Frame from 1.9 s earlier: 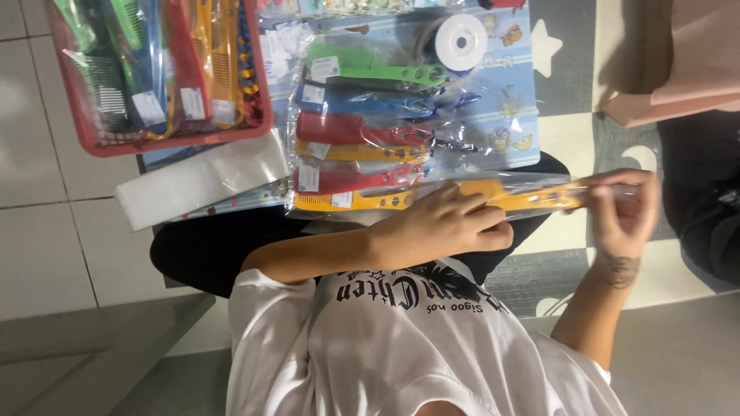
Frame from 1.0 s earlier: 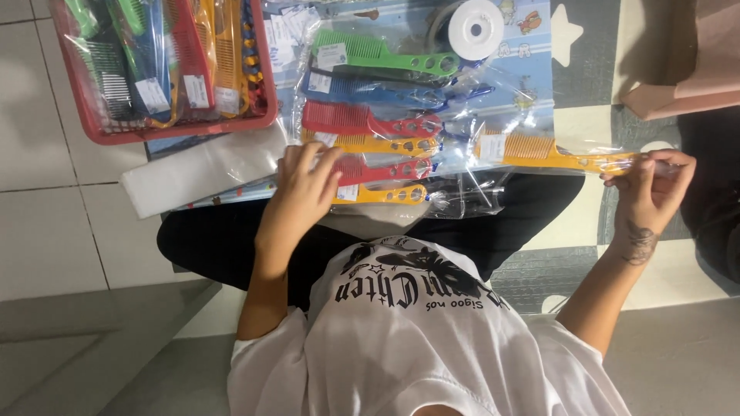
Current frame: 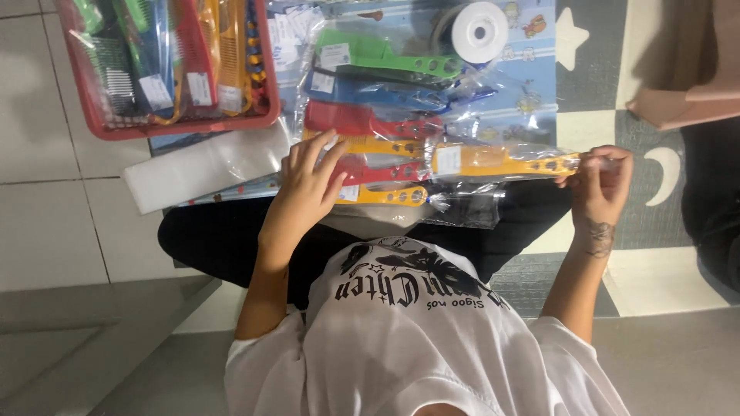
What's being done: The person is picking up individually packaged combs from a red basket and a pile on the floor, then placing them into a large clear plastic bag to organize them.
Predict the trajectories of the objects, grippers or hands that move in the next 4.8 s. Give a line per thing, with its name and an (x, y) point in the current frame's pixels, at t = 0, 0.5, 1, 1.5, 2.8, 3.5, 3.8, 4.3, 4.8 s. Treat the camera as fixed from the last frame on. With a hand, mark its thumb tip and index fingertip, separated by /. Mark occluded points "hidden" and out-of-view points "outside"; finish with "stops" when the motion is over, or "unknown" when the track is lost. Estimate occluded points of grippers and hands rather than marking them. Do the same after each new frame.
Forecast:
packaged yellow comb: (506, 163) (392, 184) (351, 189) (341, 190) stops
packaged red comb: (193, 46) (193, 46) (193, 46) (193, 46) (496, 207) (629, 182) (537, 159) (424, 159) (362, 167)
left hand: (345, 174)/(346, 140) (301, 198)/(292, 164) (302, 193)/(288, 157) (242, 184)/(240, 148) (427, 210)/(446, 228) (363, 182)/(376, 154) (337, 188)/(336, 155) (407, 198)/(423, 161) (407, 199)/(420, 165)
right hand: (587, 159)/(597, 150) (476, 181)/(475, 170) (442, 199)/(453, 201) (437, 210)/(420, 185) (569, 213)/(568, 192) (708, 204)/(727, 194) (610, 164)/(620, 153) (489, 163)/(491, 142) (433, 190)/(448, 176)

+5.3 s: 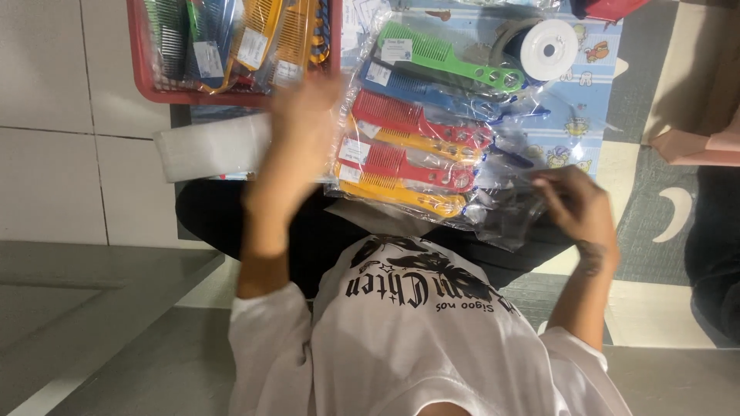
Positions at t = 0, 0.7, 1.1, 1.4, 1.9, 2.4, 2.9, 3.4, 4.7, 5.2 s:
packaged blue comb: (210, 29) (402, 132) (544, 208) (693, 238) (571, 179) (540, 161) (447, 137) (410, 130) (398, 129) (398, 129)
packaged yellow comb: (294, 35) (294, 35) (294, 35) (294, 35) (294, 35) (294, 35) (294, 35) (294, 35) (477, 126) (662, 238)
left hand: (328, 119)/(342, 86) (269, 17)/outside (547, 231)/(595, 218) (480, 197)/(535, 197) (452, 198)/(468, 161) (465, 198)/(484, 165) (460, 205)/(491, 177) (442, 194)/(467, 164) (429, 137)/(403, 145) (516, 230)/(572, 235)
right hand: (535, 186)/(537, 178) (593, 193)/(602, 188) (605, 232)/(599, 227) outside (632, 191)/(629, 182) (604, 179)/(591, 165) (497, 175)/(516, 144) (472, 162)/(486, 155) (591, 211)/(619, 168) outside

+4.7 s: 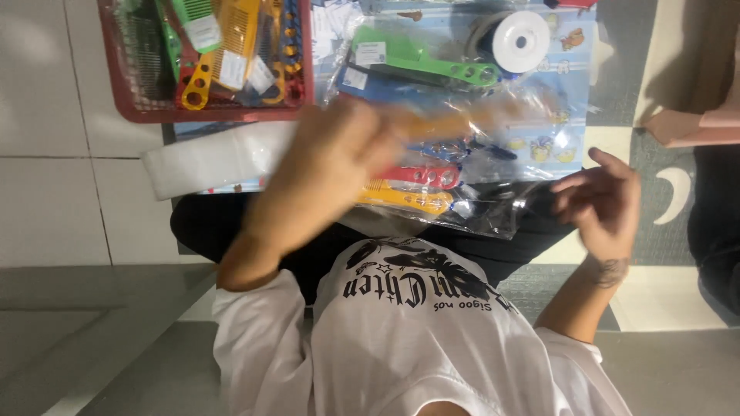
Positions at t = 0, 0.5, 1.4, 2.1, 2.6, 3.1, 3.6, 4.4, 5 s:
packaged yellow comb: (439, 121) (648, 220) (549, 155) (437, 125) (436, 125) (383, 115) stops
packaged yellow comb: (238, 32) (238, 32) (238, 32) (238, 32) (238, 32) (238, 32) (238, 32) (257, 15) (239, 35)
left hand: (395, 135)/(370, 145) (499, 222)/(551, 223) (421, 178)/(426, 136) (421, 179)/(432, 140) (421, 179)/(432, 139) (428, 181)/(441, 143) (439, 195)/(454, 162) (264, 48)/outside (184, 46)/(187, 39)
right hand: (572, 198)/(596, 153) (738, 245)/(730, 231) (639, 164)/(624, 159) (492, 150)/(488, 131) (514, 136)/(523, 127) (453, 147)/(463, 130) (640, 142)/(646, 103) (652, 146)/(646, 140) (651, 144)/(646, 139)

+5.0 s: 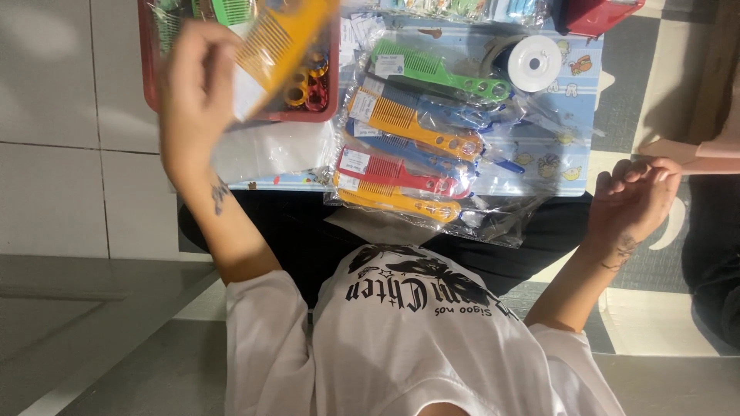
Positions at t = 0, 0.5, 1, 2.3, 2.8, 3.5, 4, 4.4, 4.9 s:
packaged yellow comb: (283, 40) (533, 222) (632, 208) (529, 144) (463, 115) (428, 106) (425, 109) (435, 107) (435, 107)
left hand: (231, 47)/(235, 41) (469, 212)/(476, 202) (394, 156)/(398, 120) (468, 182)/(479, 139) (473, 185)/(494, 145) (476, 184)/(495, 142) (420, 127)/(424, 87) (412, 122)/(408, 80) (392, 118)/(386, 78)
right hand: (663, 168)/(658, 164) (589, 221)/(594, 210) (710, 230)/(699, 226) (601, 164)/(602, 149) (520, 159)/(523, 137) (486, 135)/(494, 131) (471, 131)/(488, 127) (627, 179)/(557, 140) (590, 185)/(598, 184)

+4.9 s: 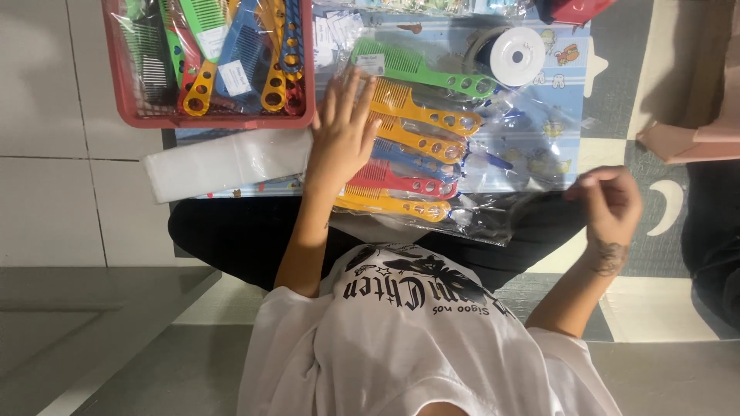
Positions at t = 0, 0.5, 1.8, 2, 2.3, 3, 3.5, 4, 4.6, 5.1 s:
packaged green comb: (205, 16) (205, 16) (382, 112) (478, 215) (621, 222) (573, 184) (592, 187) (597, 193) (554, 174) (555, 165)
left hand: (380, 119)/(372, 79) (449, 219)/(469, 192) (301, 116)/(311, 110) (431, 197)/(438, 199) (454, 186)/(469, 172) (473, 177)/(493, 136) (470, 176)/(491, 133) (471, 178)/(490, 134) (484, 181)/(503, 134) (490, 189)/(512, 142)
right hand: (585, 180)/(592, 179) (595, 169)/(596, 169) (571, 207)/(598, 163) (543, 244)/(569, 195) (730, 254)/outside (636, 201)/(644, 197) (649, 211)/(656, 210) (660, 197)/(667, 196) (615, 181)/(625, 178) (634, 181)/(643, 178)

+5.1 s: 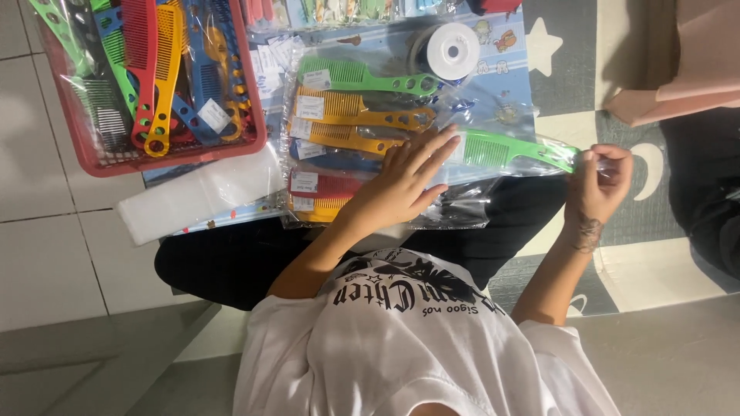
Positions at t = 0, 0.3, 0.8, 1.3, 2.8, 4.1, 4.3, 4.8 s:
packaged green comb: (511, 150) (491, 148) (499, 139) (397, 123) (354, 94) stops
left hand: (445, 184)/(455, 137) (435, 181)/(461, 154) (445, 170)/(464, 172) (428, 169)/(444, 145) (379, 155)/(380, 117) (382, 157)/(384, 121) (375, 163)/(383, 130) (144, 98)/(121, 64)
right hand: (589, 154)/(597, 150) (567, 153)/(577, 150) (586, 140)/(595, 139) (471, 155)/(479, 144) (428, 111)/(435, 90) (415, 130)/(417, 100) (414, 132)/(417, 111) (634, 122)/(642, 107)

